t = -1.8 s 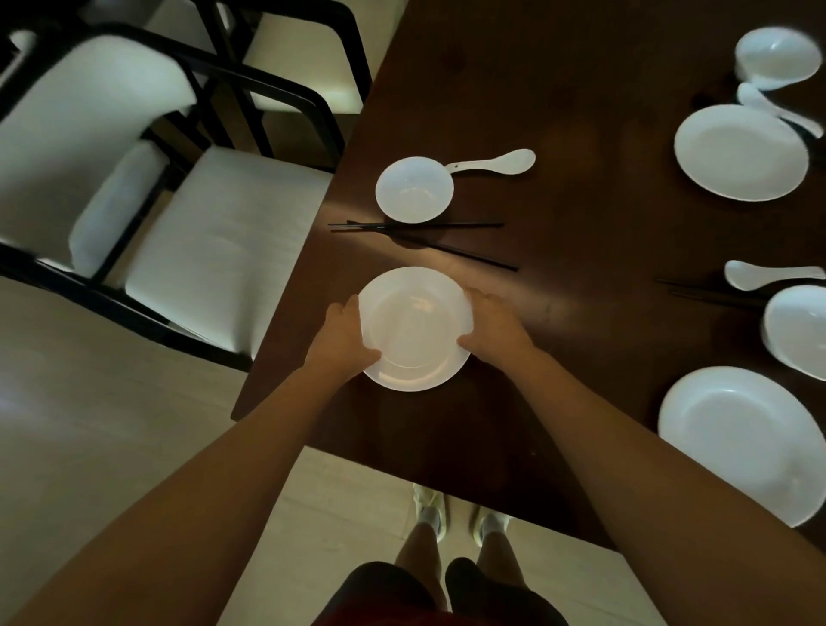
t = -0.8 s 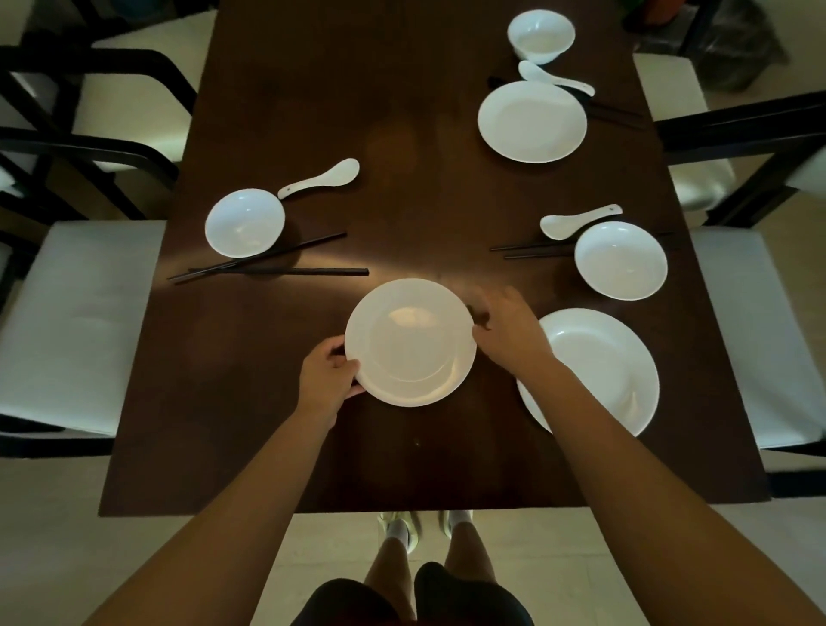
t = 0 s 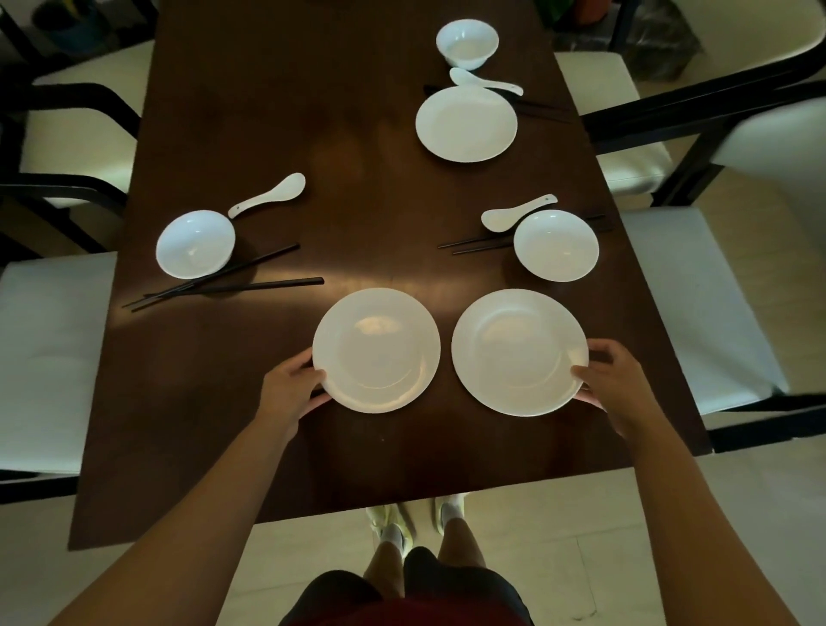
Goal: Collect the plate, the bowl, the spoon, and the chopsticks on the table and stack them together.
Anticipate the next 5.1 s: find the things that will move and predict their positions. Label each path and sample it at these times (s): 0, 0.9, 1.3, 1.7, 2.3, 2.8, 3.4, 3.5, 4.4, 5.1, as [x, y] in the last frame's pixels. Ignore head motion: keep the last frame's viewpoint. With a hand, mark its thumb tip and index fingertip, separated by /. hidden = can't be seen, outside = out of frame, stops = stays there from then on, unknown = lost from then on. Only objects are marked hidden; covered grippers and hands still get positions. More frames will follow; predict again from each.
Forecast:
white plate: [519, 352] [373, 351] [383, 349] [401, 318] [406, 296] [408, 293] [419, 336] [420, 338] hidden hidden
white plate: [466, 124] [466, 124] [466, 124] [466, 124] [465, 123] [463, 125] [408, 280] [409, 283] [409, 294] [393, 343]
left hand: [325, 367]/[321, 346] [330, 377]/[320, 350] [341, 373]/[326, 349] [358, 347]/[342, 326] [365, 322]/[345, 306] [359, 313]/[353, 304] [351, 295]/[354, 297] [359, 304]/[357, 298] [356, 314]/[350, 298] [335, 363]/[329, 348]
right hand: [570, 368]/[580, 344] [425, 345]/[425, 324] [436, 339]/[437, 319] [458, 299]/[453, 292] [493, 146]/[502, 147] [497, 149]/[500, 138] [460, 273]/[455, 262] [459, 278]/[455, 267] [462, 272]/[449, 273] [442, 319]/[439, 311]

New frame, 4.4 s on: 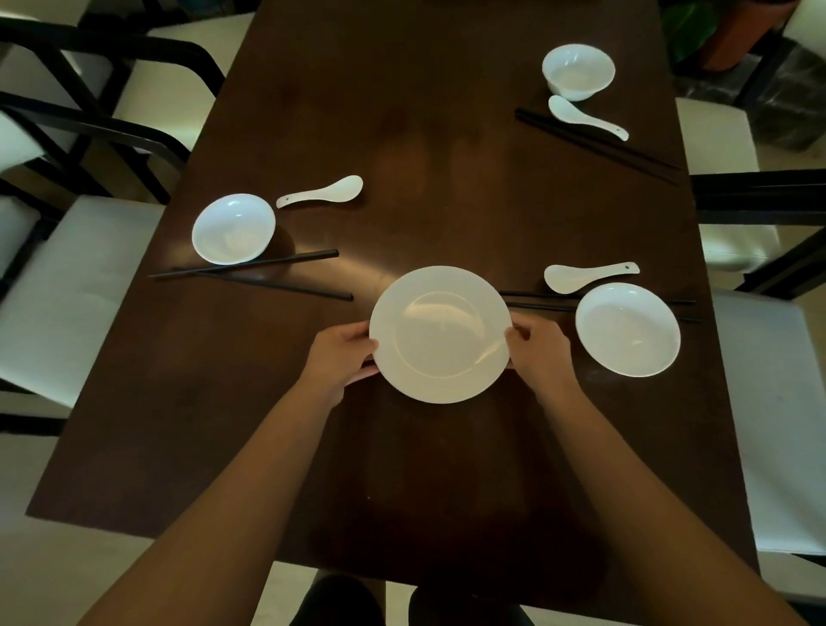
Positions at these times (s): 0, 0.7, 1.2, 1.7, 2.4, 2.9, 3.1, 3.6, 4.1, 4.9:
white plate: [440, 334] [410, 384] [407, 429] stops
small white bowl: [234, 228] [234, 228] [234, 228] [238, 230] [409, 359] [414, 369] [411, 368] [410, 368] hidden hidden
small white bowl: [627, 329] [627, 329] [627, 329] [627, 329] [627, 329] [627, 329] [627, 329] [495, 323] [416, 361] [414, 369]
left hand: [376, 345]/[375, 324] [338, 395]/[339, 374] [188, 258]/[188, 261] [198, 240]/[201, 227] [365, 362]/[369, 331] [373, 371]/[370, 341] [369, 371]/[368, 341] [360, 352]/[371, 348] [371, 359]/[373, 342] [369, 376]/[374, 348]
right hand: [506, 328]/[491, 325] [469, 378]/[469, 365] [319, 241]/[325, 235] [274, 232]/[276, 219] [446, 365]/[447, 336] [565, 350]/[557, 354] [617, 355]/[624, 360] [524, 358]/[518, 349] [457, 361]/[453, 329] [461, 362]/[460, 351]

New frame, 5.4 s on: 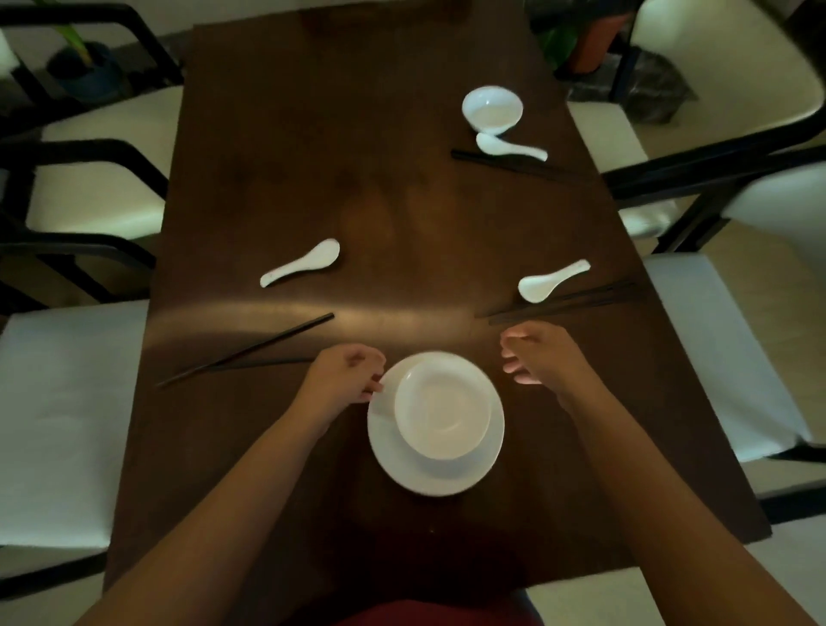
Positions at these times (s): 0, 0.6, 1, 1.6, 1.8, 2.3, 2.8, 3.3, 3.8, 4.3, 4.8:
small white bowl: [492, 110] [492, 110] [486, 123] [480, 118] [470, 190] [447, 391] [439, 414] stops
white ceramic spoon: [306, 261] [306, 261] [306, 261] [306, 261] [306, 261] [306, 261] [306, 261] [306, 261] [306, 261] [314, 267] [381, 254]
left hand: [386, 344]/[391, 347] [466, 84]/[459, 92] [466, 125]/[461, 125] [454, 132]/[445, 116] [439, 206]/[431, 181] [410, 408]/[407, 369] [401, 423]/[388, 390] [396, 420]/[396, 399] [305, 316]/[310, 310] [287, 271]/[291, 269] [379, 271]/[382, 265]
right hand: [506, 328]/[498, 330] [536, 110]/[539, 114] [513, 127]/[512, 129] [511, 130]/[511, 125] [505, 206]/[507, 200] [489, 398]/[486, 376] [481, 415]/[485, 387] [482, 403]/[471, 383] [407, 281]/[408, 276] [339, 258]/[334, 252] [391, 218]/[387, 217]

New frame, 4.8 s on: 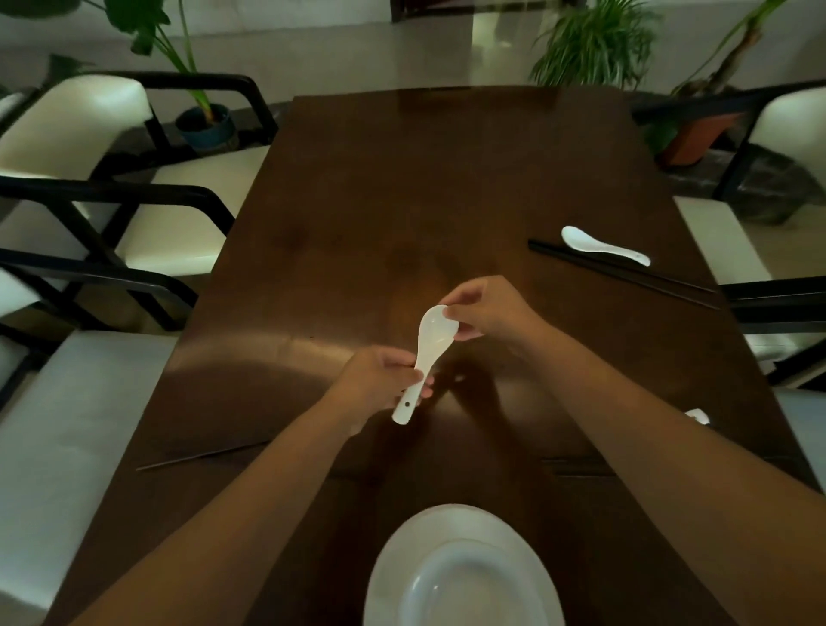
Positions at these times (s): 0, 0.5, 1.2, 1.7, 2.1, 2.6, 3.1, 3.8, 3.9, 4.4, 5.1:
white ceramic spoon: [429, 352] [540, 376] [561, 374] [595, 335] hidden hidden hidden hidden hidden hidden hidden
white ceramic spoon: [697, 416] [643, 438] [620, 373] [584, 362] [563, 331] [542, 311] [556, 325] hidden hidden hidden hidden
white ceramic spoon: [599, 245] [599, 245] [599, 245] [599, 245] [599, 245] [582, 243] [557, 302] [562, 354] [547, 367] [445, 487] [440, 625]
left hand: [422, 375]/[428, 366] [535, 406]/[536, 391] [562, 409]/[570, 388] [574, 384]/[580, 380] [546, 355]/[551, 350] [530, 336]/[524, 330] [540, 343]/[547, 345] [564, 393]/[577, 378] [541, 402]/[555, 392] [368, 529]/[380, 504] outside/[378, 602]
right hand: [449, 310]/[444, 308] [641, 418]/[618, 401] [600, 361]/[605, 361] [572, 351]/[579, 354] [621, 262]/[619, 260] [609, 244]/[610, 245] [558, 323]/[562, 324] [575, 306]/[567, 294] [562, 314]/[561, 310] [489, 473]/[494, 468] [492, 602]/[498, 586]

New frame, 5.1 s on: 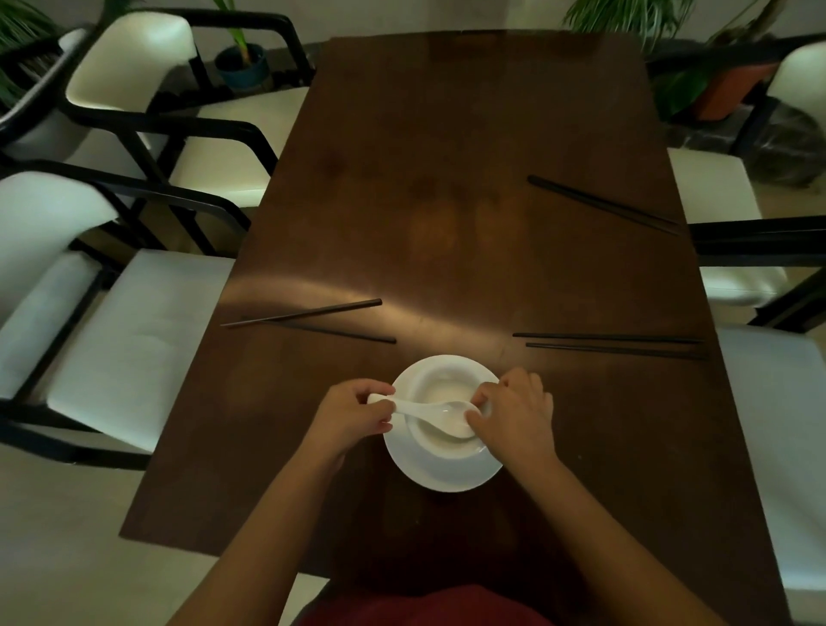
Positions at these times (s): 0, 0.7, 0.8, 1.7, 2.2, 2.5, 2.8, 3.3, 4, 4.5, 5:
pair of black chopsticks: [314, 320] [314, 320] [314, 320] [318, 321] [329, 261] [388, 235] [470, 249] [510, 282] [528, 288] [515, 286] [489, 283]
pair of black chopsticks: [607, 345] [607, 345] [607, 345] [607, 345] [607, 345] [607, 345] [607, 345] [607, 345] [562, 277] hidden hidden
left hand: [390, 404]/[394, 390] [337, 356]/[334, 345] [315, 348]/[312, 331] [297, 312]/[303, 309] [306, 270]/[313, 273] [381, 215]/[393, 212] [466, 220]/[473, 217] [512, 265]/[519, 263] [533, 276]/[539, 278] [511, 267]/[513, 267] [485, 263]/[486, 263]
right hand: [469, 401]/[474, 397] [432, 343]/[432, 321] [396, 326]/[396, 293] [345, 314]/[344, 311] [348, 292]/[349, 292] [395, 261]/[393, 258] [467, 275]/[467, 270] [617, 352]/[610, 332] [556, 295]/[560, 296] [548, 262]/[545, 261] [620, 215]/[619, 205]

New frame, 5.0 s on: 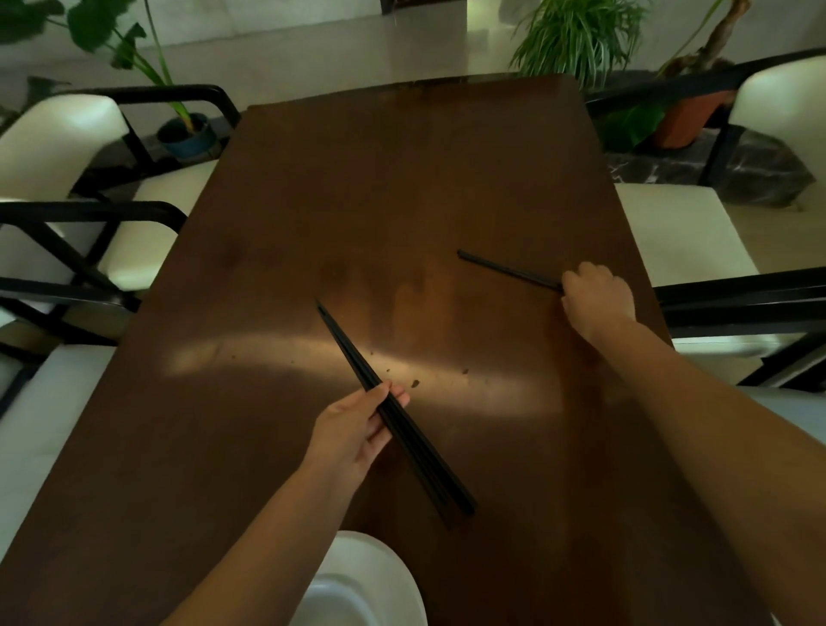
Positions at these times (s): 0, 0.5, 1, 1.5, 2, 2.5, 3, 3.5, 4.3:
pair of black chopsticks: [398, 416] [403, 422] [405, 429] [414, 392] [436, 374] [445, 380] [452, 395] [463, 404] [372, 362]
pair of black chopsticks: [536, 278] [523, 325] [471, 350] [450, 356] hidden hidden hidden hidden hidden
left hand: [387, 390]/[393, 386] [389, 391]/[397, 387] [393, 395]/[401, 393] [416, 372]/[431, 367] [453, 378]/[464, 346] [463, 406]/[477, 387] [470, 432]/[479, 406] [459, 446]/[474, 427] [317, 499]/[327, 484]
right hand: [571, 294]/[570, 279] [530, 337]/[509, 327] [475, 346]/[463, 343] [428, 331]/[435, 342] [414, 347]/[430, 357] [428, 379]/[427, 372] [423, 396]/[426, 396] [435, 405]/[431, 398] [361, 325]/[364, 334]

